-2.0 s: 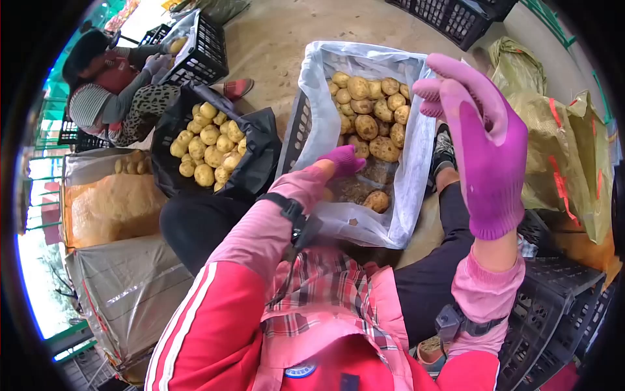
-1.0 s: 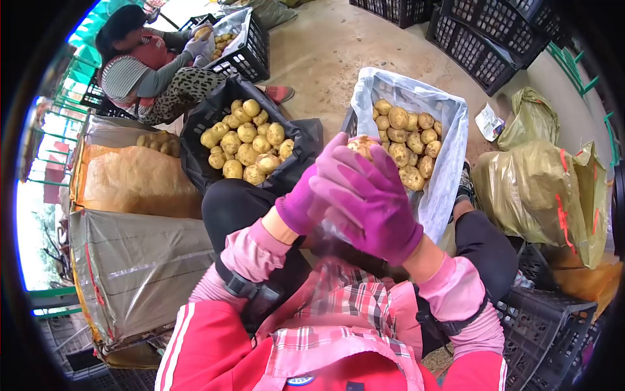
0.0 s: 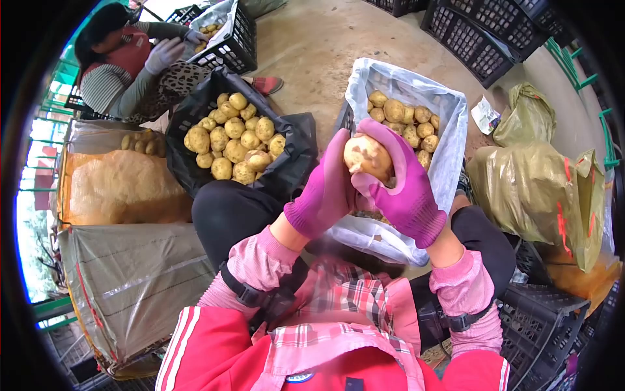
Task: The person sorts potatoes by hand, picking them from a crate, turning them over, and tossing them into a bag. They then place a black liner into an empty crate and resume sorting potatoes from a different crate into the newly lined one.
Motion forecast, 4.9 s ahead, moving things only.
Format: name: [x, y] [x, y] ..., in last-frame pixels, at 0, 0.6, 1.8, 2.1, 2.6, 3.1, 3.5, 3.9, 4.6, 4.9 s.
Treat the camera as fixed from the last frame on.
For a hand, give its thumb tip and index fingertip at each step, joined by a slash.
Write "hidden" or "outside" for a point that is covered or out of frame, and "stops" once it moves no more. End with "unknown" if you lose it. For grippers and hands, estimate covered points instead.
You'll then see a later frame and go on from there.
yellow potato with brown patches: [367, 158] [368, 169] [359, 157] [368, 158] [355, 182] [218, 171] hidden hidden hidden hidden
large oblong potato: [393, 220] [393, 220] [393, 220] [393, 220] [393, 220] [393, 220] [393, 220] [379, 213] [337, 195] [363, 193]
left hand: [348, 139]/[378, 143] [342, 137]/[371, 141] [356, 148]/[353, 122] [364, 166]/[359, 125] [371, 199]/[352, 146] [211, 164]/[231, 154] [402, 197]/[401, 193] [396, 217]/[399, 207] [369, 205]/[363, 157] [376, 209]/[374, 165]
right hand: [355, 175]/[370, 126] [368, 151]/[362, 129] [354, 180]/[367, 136] [358, 169]/[368, 139] [355, 170]/[362, 148] [376, 140]/[371, 132] [503, 142]/[495, 126] [510, 156]/[508, 138] [347, 213]/[351, 167] [364, 153]/[353, 138]

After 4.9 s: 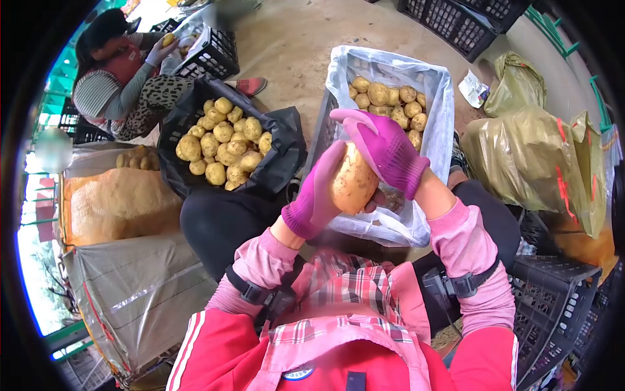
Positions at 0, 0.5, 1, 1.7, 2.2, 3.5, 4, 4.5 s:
large oblong potato: [353, 179] [338, 168] [356, 164] [347, 170] [345, 152] [334, 142] [353, 165] [350, 158]
left hand: [363, 190]/[356, 146] [328, 150]/[363, 146] [332, 139]/[367, 155] [328, 143]/[358, 150] [334, 145]/[351, 148] [310, 133]/[320, 120] [317, 130]/[361, 141] [312, 135]/[356, 140]
right hand: [341, 134]/[331, 123] [361, 135]/[358, 104] [362, 129]/[355, 124] [341, 130]/[340, 118] [348, 120]/[345, 110] [355, 152]/[345, 105] [355, 126]/[354, 117] [354, 120]/[346, 114]

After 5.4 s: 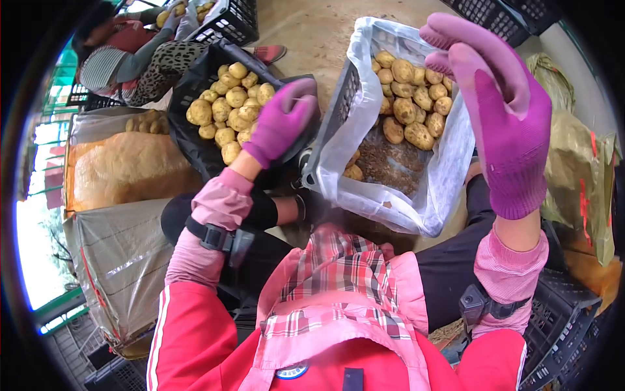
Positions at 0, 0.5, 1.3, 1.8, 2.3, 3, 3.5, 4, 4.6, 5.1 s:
small round potato with a dark patch: hidden hidden hidden [402, 113] [335, 104] [208, 183] [61, 314] hidden hidden hidden
small round potato: hidden hidden hidden hidden [417, 99] [295, 199] [54, 298] hidden hidden hidden
left hand: [312, 104]/[311, 91] [349, 166]/[350, 158] [327, 162]/[332, 154] [402, 127]/[411, 110] [307, 76]/[341, 72] [193, 190]/[233, 165] [70, 334]/[53, 287] [133, 191]/[163, 138] [377, 176]/[370, 171] [382, 167]/[374, 162]
right hand: [455, 56]/[438, 27] [501, 111]/[506, 92] [434, 166]/[429, 126] [437, 145]/[448, 110] [405, 98]/[408, 74] [307, 239]/[312, 139] [387, 195]/[381, 120] [563, 117]/[508, 43] [531, 118]/[520, 86] [512, 113]/[507, 77]

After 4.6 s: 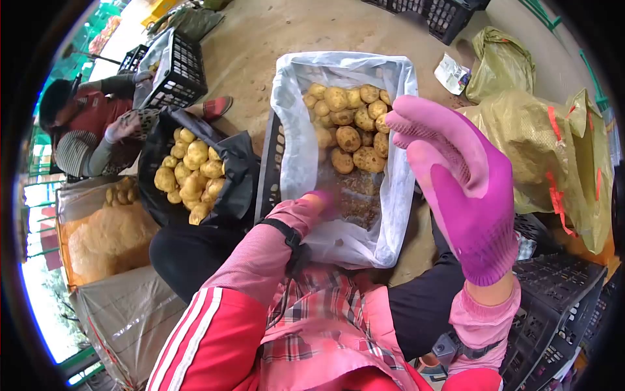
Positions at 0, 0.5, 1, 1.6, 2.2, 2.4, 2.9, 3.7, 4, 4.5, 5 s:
large plump yellow potato: hidden [327, 195] [254, 177] [231, 173] [238, 173] [241, 174] [237, 172] [229, 178] [232, 186] [194, 218] hidden
left hand: [333, 211]/[327, 207] [331, 205]/[325, 200] [245, 204]/[251, 145] [198, 165]/[246, 161] [201, 163]/[248, 167] [202, 163]/[249, 167] [218, 163]/[242, 144] [201, 164]/[231, 148] [208, 179]/[225, 158] [213, 190]/[205, 187] [351, 162]/[345, 142]
right hand: [422, 147]/[406, 104] [399, 147]/[390, 97] [258, 217]/[276, 144] [227, 183]/[243, 142] [254, 186]/[249, 150] [261, 182]/[252, 147] [244, 200]/[232, 145] [236, 188]/[234, 152] [251, 166]/[248, 141] [224, 176]/[216, 143] [460, 137]/[442, 98]

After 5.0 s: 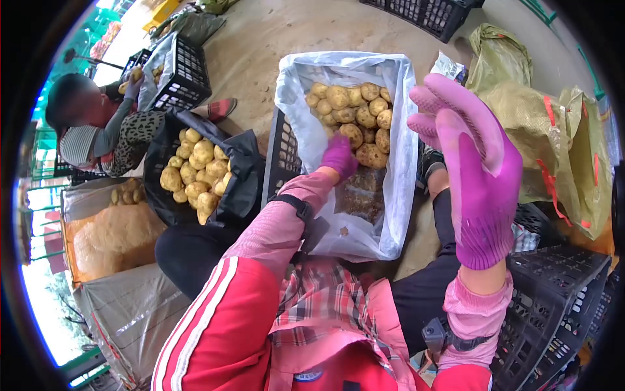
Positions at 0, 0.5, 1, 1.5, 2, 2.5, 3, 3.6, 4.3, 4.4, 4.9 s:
large oval tan potato: hidden [341, 126] [270, 172] [255, 161] [223, 171] [216, 197] hidden hidden hidden hidden hidden
large pale potato: hidden hidden hidden hidden hidden hidden hidden hidden hidden [259, 180] [290, 158]
left hand: [354, 158]/[348, 139] [347, 134]/[341, 116] [279, 189]/[265, 143] [247, 155]/[263, 138] [219, 181]/[211, 145] [222, 197]/[223, 192] [365, 173]/[367, 158] [357, 156]/[351, 149] [289, 193]/[268, 157] [289, 187]/[262, 152] [260, 151]/[272, 141]
right hand: [449, 113]/[432, 82] [426, 118]/[417, 85] [262, 187]/[278, 134] [246, 184]/[255, 132] [253, 167]/[242, 153] [236, 178]/[228, 157] [366, 107]/[353, 85] [381, 132]/[374, 101] [225, 190]/[213, 160] [240, 153]/[236, 127] [278, 159]/[302, 122]

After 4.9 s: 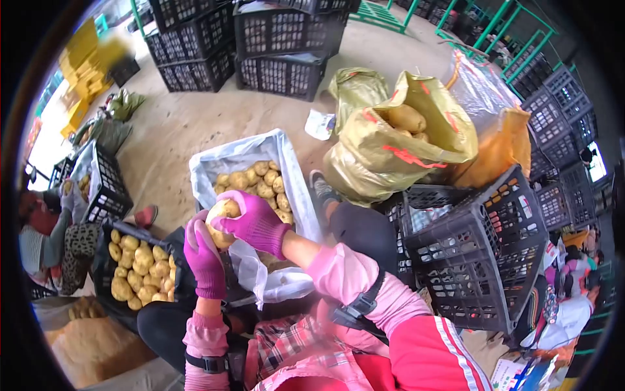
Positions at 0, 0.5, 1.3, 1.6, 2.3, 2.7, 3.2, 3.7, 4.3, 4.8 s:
left hand: [202, 224]/[207, 217] [271, 277]/[285, 255] [229, 267]/[217, 262] [206, 272]/[202, 272] [210, 255]/[209, 249] [248, 217]/[241, 209] [242, 221]/[237, 213] [247, 240]/[243, 225] [232, 186]/[246, 183] unknown
right hand: [217, 222]/[224, 197] [517, 40]/[534, 41] [242, 301]/[240, 298] [233, 308]/[231, 306] [268, 333]/[261, 320] [274, 218]/[267, 194] [292, 255]/[277, 236] [283, 268]/[272, 249] [280, 256]/[274, 241] [273, 258]/[266, 243]

